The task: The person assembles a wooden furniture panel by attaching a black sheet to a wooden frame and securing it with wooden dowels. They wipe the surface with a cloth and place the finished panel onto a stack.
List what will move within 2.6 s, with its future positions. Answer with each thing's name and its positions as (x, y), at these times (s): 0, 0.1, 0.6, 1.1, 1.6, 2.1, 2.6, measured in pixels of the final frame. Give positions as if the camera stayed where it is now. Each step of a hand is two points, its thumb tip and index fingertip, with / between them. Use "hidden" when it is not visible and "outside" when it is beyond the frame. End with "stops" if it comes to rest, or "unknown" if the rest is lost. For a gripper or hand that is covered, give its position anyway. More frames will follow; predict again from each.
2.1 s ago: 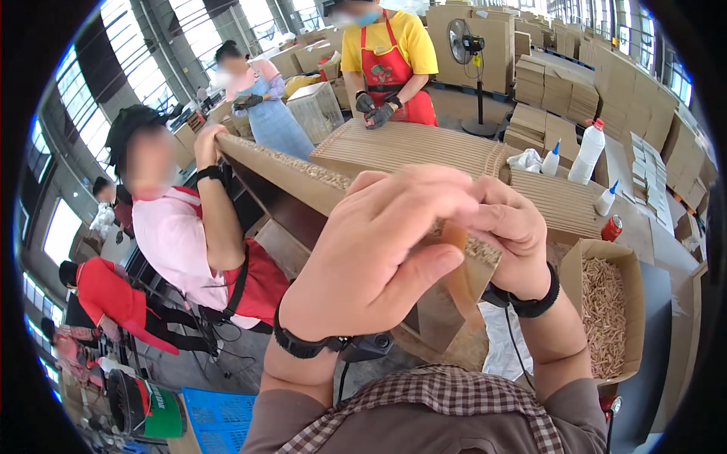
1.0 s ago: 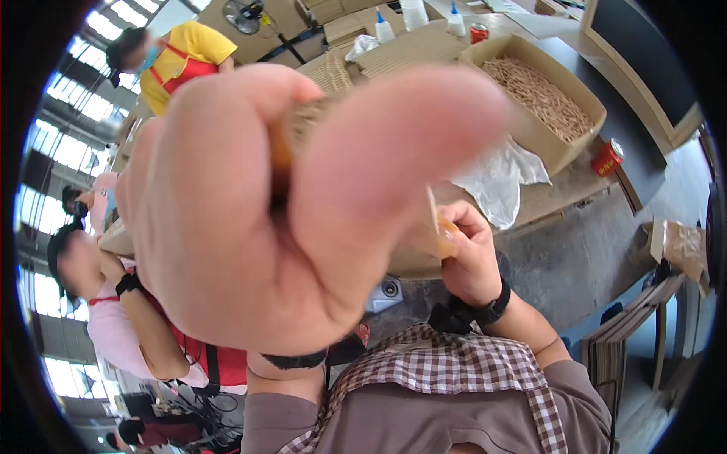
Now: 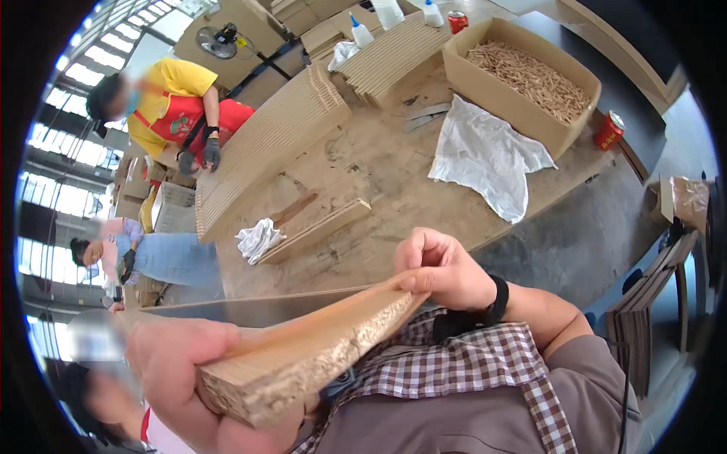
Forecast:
wood-framed black panel: (290, 335) (319, 323) (288, 295) (274, 298) (336, 361) (303, 333) (267, 300)
orange tape strip: (318, 314) (333, 284) hidden hidden hidden hidden (368, 368)
left hand: outside/(209, 313) (213, 417)/(202, 287) (198, 423)/(171, 293) (174, 421)/(157, 286) (233, 422)/(205, 287) outside/(189, 309) outside/(214, 442)
right hand: (410, 274)/(422, 260) (429, 254)/(442, 249) (446, 265)/(455, 270) (424, 268)/(421, 274) (462, 272)/(460, 274) (460, 276)/(457, 264) (440, 294)/(442, 288)

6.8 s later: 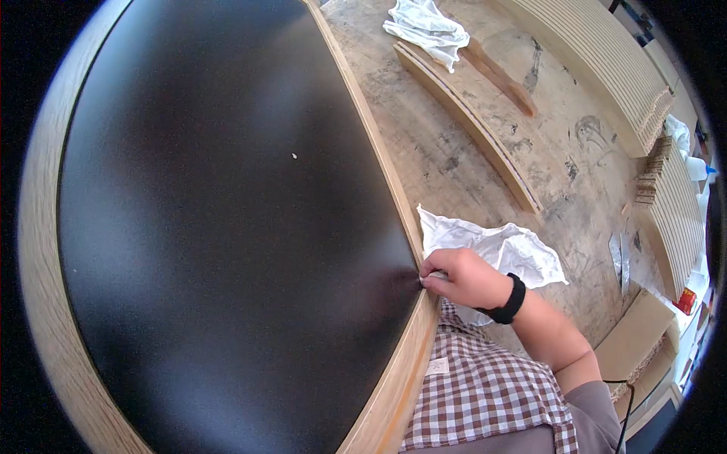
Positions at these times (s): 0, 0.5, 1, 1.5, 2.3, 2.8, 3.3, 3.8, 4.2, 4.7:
wood-framed black panel: hidden hidden hidden (197, 371) (349, 104) (325, 128) (345, 64) (360, 52) (409, 305) (298, 384)
orange tape strip: hidden hidden hidden outside outside outside (489, 434) hidden hidden hidden
large white cloth: (494, 252) (495, 248) (495, 238) (594, 265) hidden hidden hidden (596, 280) stops
right hand: (429, 281)/(430, 278) (442, 290)/(433, 283) (436, 292)/(433, 287) (551, 308)/(569, 289) (450, 353)/(456, 346) (451, 346)/(458, 339) (461, 347)/(468, 343) (501, 330)/(512, 319) (437, 378)/(444, 363) (306, 451)/outside

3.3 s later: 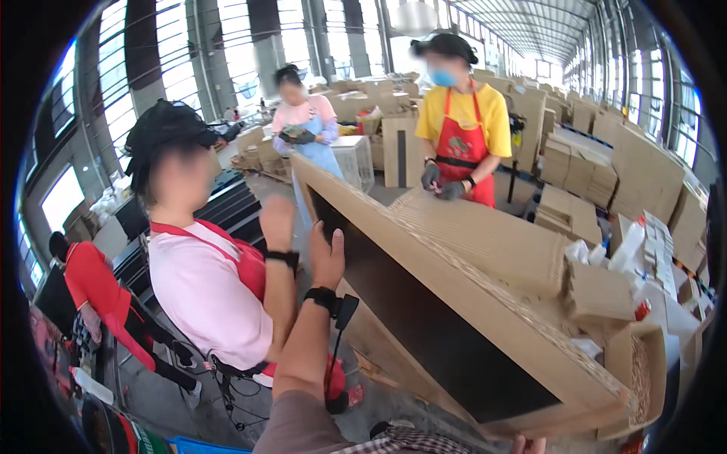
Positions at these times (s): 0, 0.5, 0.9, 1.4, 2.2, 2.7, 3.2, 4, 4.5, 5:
wood-framed black panel: (420, 312) (408, 318) (469, 436) outside hidden hidden hidden hidden hidden hidden
left hand: (333, 231)/(316, 223) (301, 211)/(318, 216) (334, 197)/(335, 196) (444, 257)/(457, 248) unknown
right hand: (519, 434)/(521, 431) (533, 413)/(535, 407) outside unknown

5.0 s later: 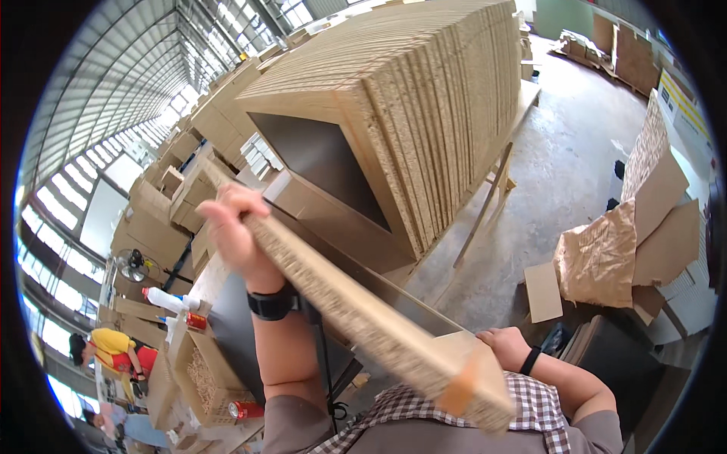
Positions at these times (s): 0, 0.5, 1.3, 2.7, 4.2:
wood-framed black panel: (335, 289) (279, 240) (280, 217) (333, 151) (333, 151)
orange tape strip: (460, 386) (317, 331) (312, 280) (419, 154) hidden
left hand: (208, 212)/(262, 215) (163, 179)/(204, 180) (217, 126)/(238, 127) (338, 409)/(334, 409) outside
right hand: (481, 351)/(479, 336) (422, 312)/(424, 304) (413, 281)/(428, 284) (433, 281)/(443, 287) (195, 363)/(200, 374)

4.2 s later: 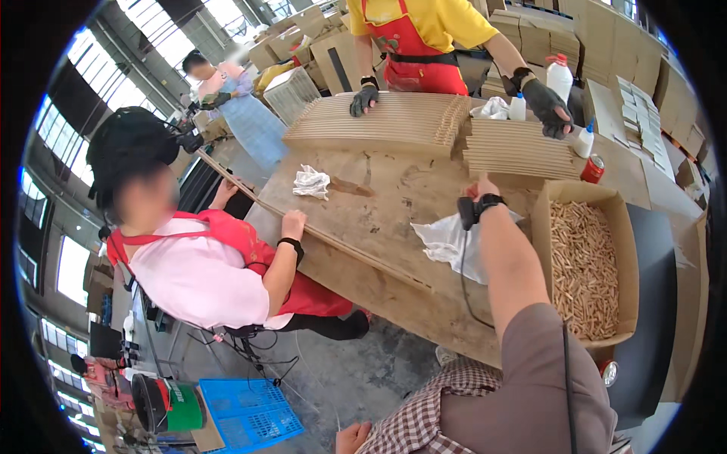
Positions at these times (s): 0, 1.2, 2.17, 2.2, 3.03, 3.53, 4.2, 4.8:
short wooden frame rail: (517, 173) (487, 205) (527, 241) (527, 240) (399, 239) (368, 235) (365, 228) (390, 240)
long wooden frame rail: (307, 230) (307, 230) (308, 228) (309, 228) hidden hidden (279, 214) (279, 214)
black sheet: (650, 301) (650, 301) (650, 301) (650, 301) (650, 301) (639, 326) (661, 325) (606, 199)
left hand: (367, 421)/(365, 431) (415, 257)/(416, 226) (401, 281)/(402, 271) (401, 281)/(403, 271) (414, 278)/(419, 272) (396, 274)/(399, 265) (401, 282)/(403, 268) (325, 172)/(362, 155)
right hand: (485, 169)/(476, 184) (432, 246)/(438, 241) (427, 289)/(430, 275) (427, 289)/(429, 276) (423, 290)/(431, 279) (601, 414)/(591, 429) unknown

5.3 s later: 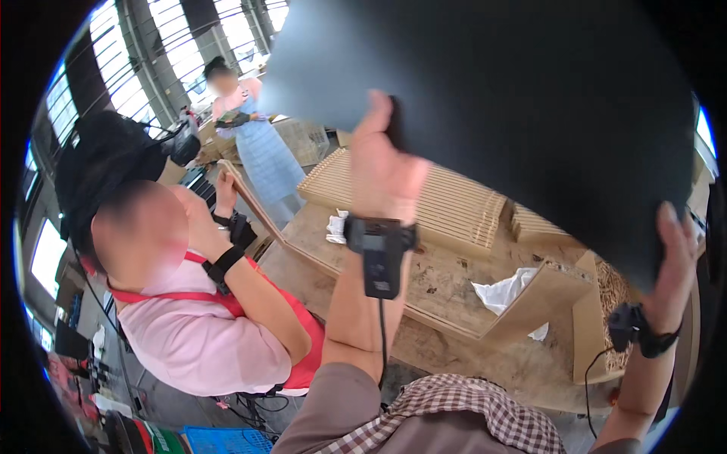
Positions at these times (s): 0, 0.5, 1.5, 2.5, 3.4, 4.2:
black sheet: (500, 102) (420, 92) (412, 115) (420, 165) (432, 172) (449, 175)
left hand: (377, 92)/(398, 83) (276, 138)/(290, 120) (278, 180)/(289, 156) (335, 212)/(343, 191) (332, 210)/(344, 187) (313, 217)/(335, 192)
right hand: (662, 237)/(667, 201) (547, 242)/(546, 240) (542, 246)/(562, 259) (565, 261)/(565, 267) (574, 264)/(588, 278) (566, 264)/(567, 259)

